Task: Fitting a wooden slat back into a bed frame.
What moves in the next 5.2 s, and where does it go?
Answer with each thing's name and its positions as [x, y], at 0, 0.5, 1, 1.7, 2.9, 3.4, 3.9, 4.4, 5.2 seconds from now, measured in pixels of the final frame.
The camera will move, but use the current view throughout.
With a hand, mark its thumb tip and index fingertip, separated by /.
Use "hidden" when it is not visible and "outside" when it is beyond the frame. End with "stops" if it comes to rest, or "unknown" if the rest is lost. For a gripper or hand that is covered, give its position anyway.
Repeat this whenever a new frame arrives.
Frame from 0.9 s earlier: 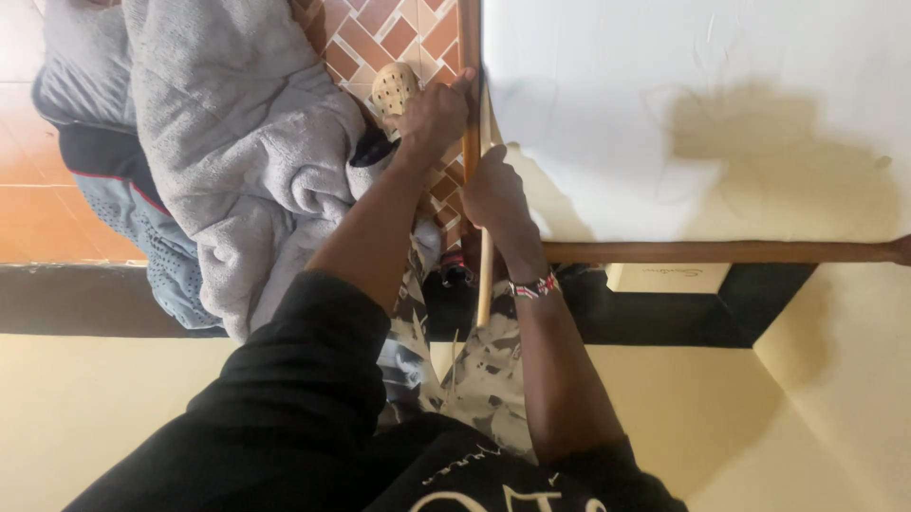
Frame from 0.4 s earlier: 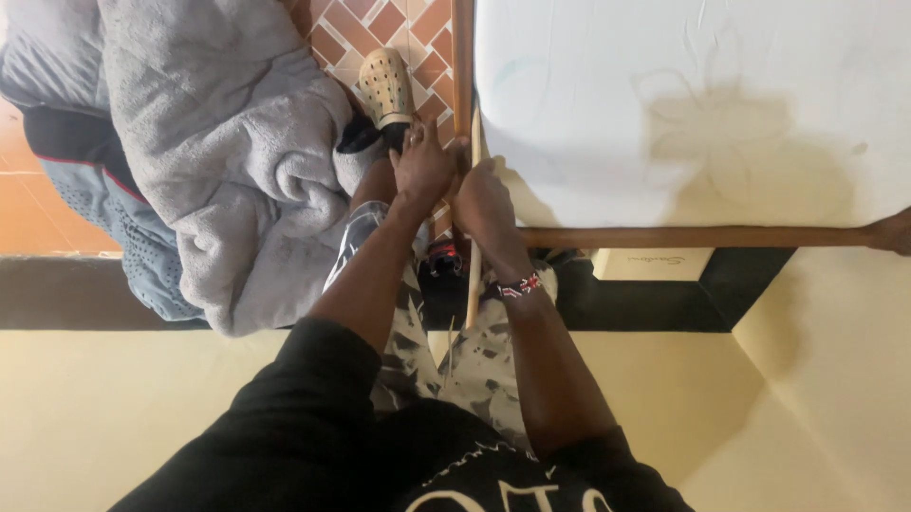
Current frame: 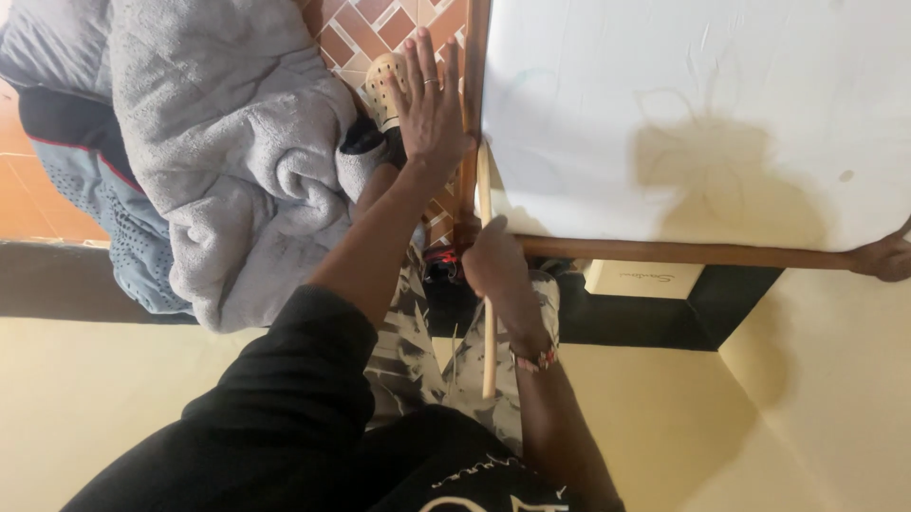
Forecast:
light wooden slat: [487, 249] [476, 255] [498, 253] [472, 172] [464, 36] outside outside outside outside
left hand: [475, 133]/[444, 41] [463, 143]/[451, 66] [449, 149]/[444, 65] [442, 128]/[439, 69] [444, 63]/outside unknown
right hand: [480, 276]/[497, 250] [464, 264]/[486, 251] [484, 227]/[500, 230] [458, 159]/[483, 140] [455, 111]/[477, 62] [413, 53]/outside outside outside outside

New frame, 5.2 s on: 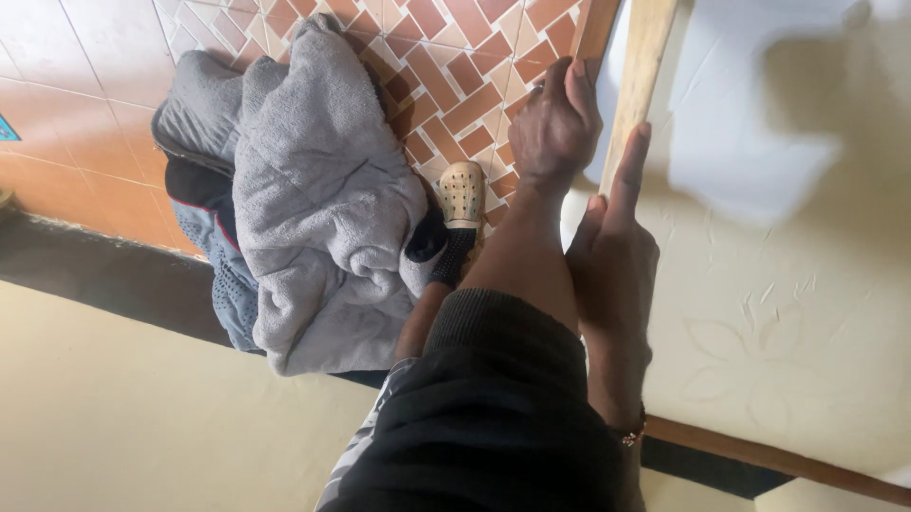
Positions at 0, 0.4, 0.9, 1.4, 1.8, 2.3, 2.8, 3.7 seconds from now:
light wooden slat: [633, 97] [665, 13] outside outside outside outside outside [624, 5]
left hand: [575, 65]/[572, 62] [578, 61]/[572, 59] [600, 64]/[573, 47] [573, 46]/[564, 42] [575, 46]/[572, 45] [591, 58]/[569, 38] [593, 66]/[589, 60] [567, 66]/[556, 65]
right hand: [600, 193]/[656, 123] [650, 50]/outside outside outside [619, 7]/outside outside outside [635, 34]/[591, 102]

